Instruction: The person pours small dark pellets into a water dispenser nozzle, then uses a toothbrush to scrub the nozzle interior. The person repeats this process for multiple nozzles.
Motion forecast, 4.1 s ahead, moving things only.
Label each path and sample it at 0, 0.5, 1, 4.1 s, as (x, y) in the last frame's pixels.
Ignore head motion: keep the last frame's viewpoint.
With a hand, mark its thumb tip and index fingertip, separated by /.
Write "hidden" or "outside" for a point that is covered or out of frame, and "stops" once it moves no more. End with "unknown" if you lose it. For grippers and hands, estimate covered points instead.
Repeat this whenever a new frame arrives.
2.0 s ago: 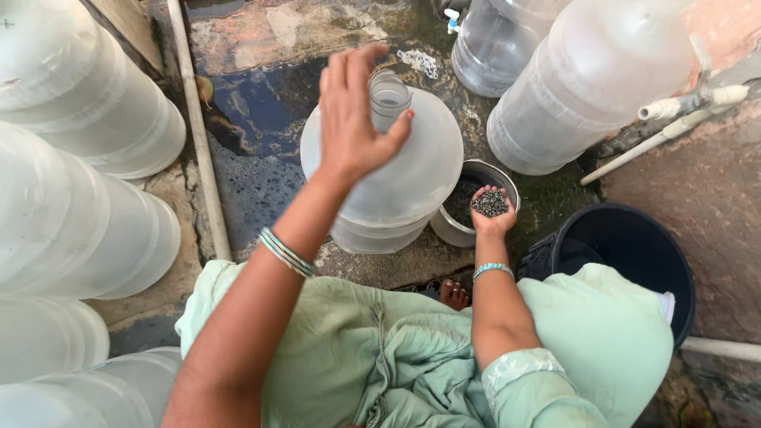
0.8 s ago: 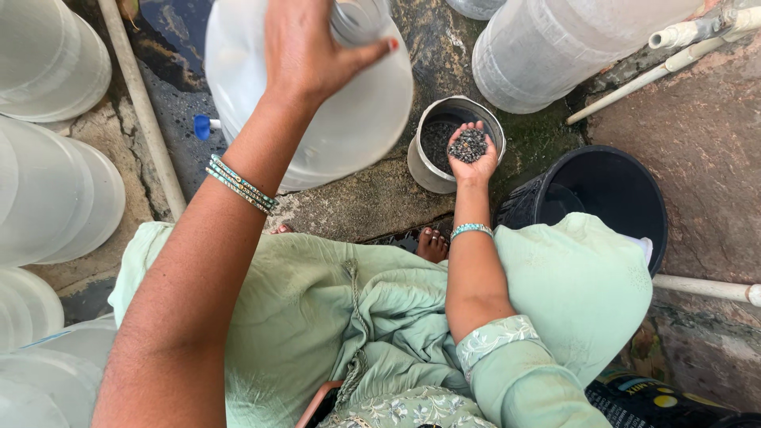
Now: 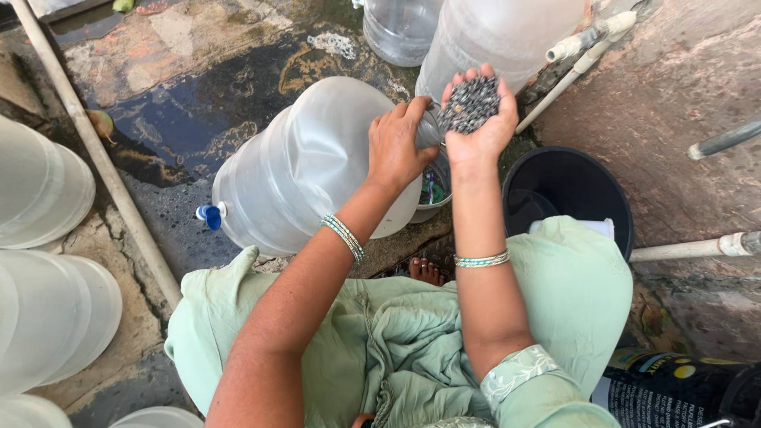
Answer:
handful of small dark pellets: (471, 103) (483, 114) (486, 112) (444, 137)
left hand: (432, 151)/(427, 103) (452, 155)/(450, 104) (455, 153)/(452, 103) unknown
right hand: (506, 79)/(491, 66) (515, 88)/(492, 88) (532, 81)/(496, 96) (457, 103)/(453, 102)

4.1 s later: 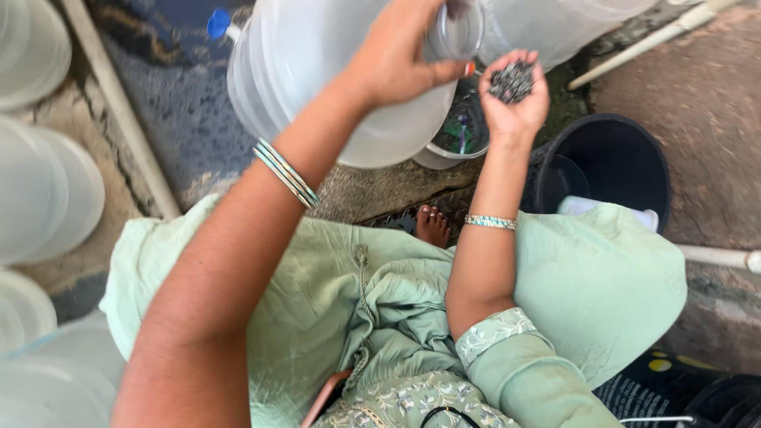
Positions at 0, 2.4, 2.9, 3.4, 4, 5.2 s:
large translucent water jug with blue tap: hidden (355, 54) (342, 107) (370, 66) (365, 76) (333, 98)
right hand: (542, 39)/(538, 37) outside unknown

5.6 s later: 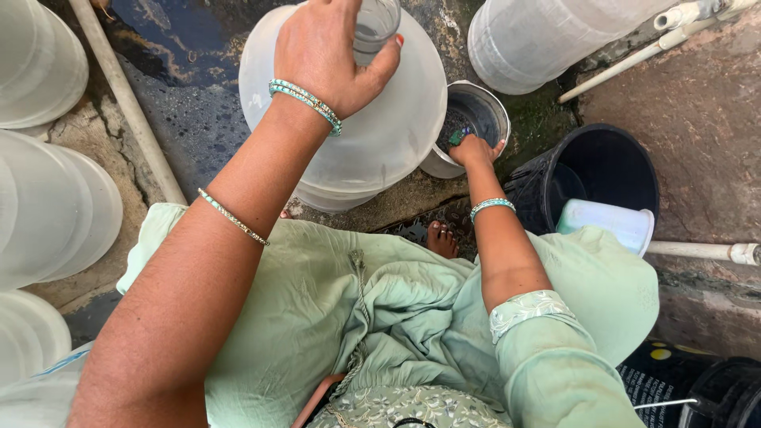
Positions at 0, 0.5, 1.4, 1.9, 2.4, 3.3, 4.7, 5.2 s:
large translucent water jug with blue tap: (345, 113) (360, 124) (393, 146) (385, 132) (385, 132) (391, 140) stops
purple and teal toothbrush: (458, 138) (472, 116) (452, 62) (426, 44) (418, 55) (485, 39) (454, 65) (557, 24)
right hand: (448, 146)/(459, 143) (483, 120)/(477, 109) (463, 45)/(473, 47) (429, 30)/(440, 31) (414, 43)/(432, 45) outside/(503, 9) (470, 3)/(460, 47) outside

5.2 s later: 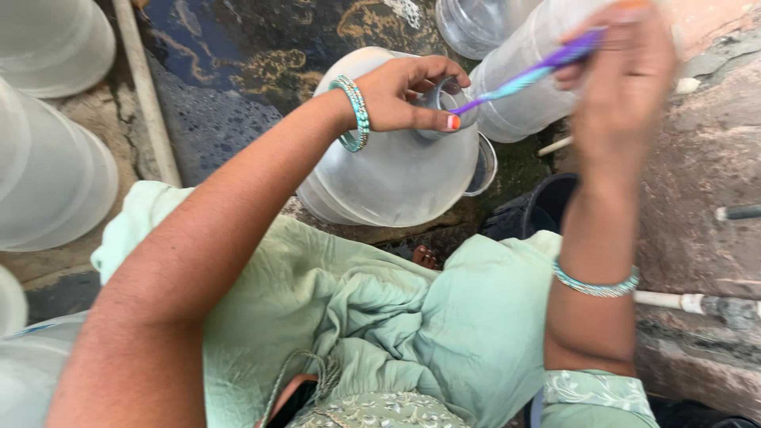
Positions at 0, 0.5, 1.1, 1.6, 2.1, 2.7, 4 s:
purple and teal toothbrush: (529, 76) (477, 85) (453, 94) (439, 97) (441, 109) (492, 84) (445, 77)
left hand: (452, 128)/(465, 84) (451, 134)/(466, 86) (441, 166)/(447, 67) (408, 176)/(391, 57) (292, 17)/(267, 5) (443, 151)/(454, 99) (440, 97)/(446, 74)
right hand: (613, 30)/(567, 52) (524, 44)/(498, 70) (477, 56)/(460, 80) (453, 58)/(454, 79) (449, 73)/(456, 97) (546, 29)/(514, 48) (458, 51)/(445, 64)

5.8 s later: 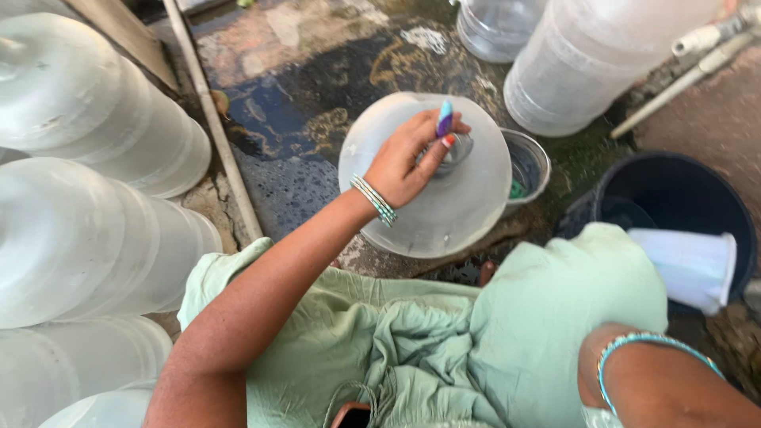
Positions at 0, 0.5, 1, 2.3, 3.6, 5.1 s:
large translucent water jug with blue tap: (424, 178) (420, 172) (419, 168) (421, 171) (421, 181) (411, 171)
purple and teal toothbrush: (444, 124) (443, 121) (439, 113) (469, 99) (441, 141) (452, 121)
left hand: (445, 141)/(460, 127) (445, 136)/(460, 123) (440, 130)/(455, 117) (447, 146)/(456, 102) (422, 144)/(441, 118) (447, 171)/(454, 132)

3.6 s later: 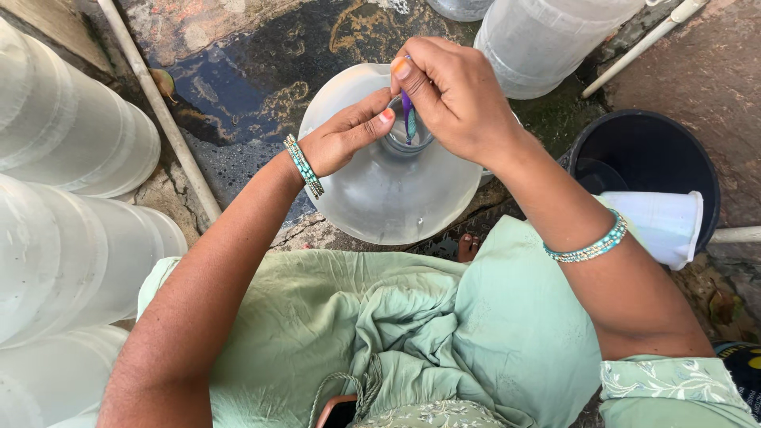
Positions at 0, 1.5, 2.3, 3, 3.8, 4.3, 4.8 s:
large translucent water jug with blue tap: (390, 157) (378, 147) (385, 146) (379, 147) (372, 146) stops
purple and teal toothbrush: (408, 113) (418, 89) (454, 79) (422, 93) (385, 92) stops
left hand: (388, 117)/(407, 85) (417, 145)/(421, 101) (424, 139)/(430, 100) (414, 145)/(416, 97) (405, 136)/(406, 74) (411, 133)/(412, 84) (400, 142)/(404, 90)
right hand: (397, 59)/(407, 77) (440, 35)/(430, 60) outside/(482, 36) (472, 33)/(445, 57) (385, 71)/(381, 74) (378, 85)/(382, 90) (388, 71)/(385, 80)

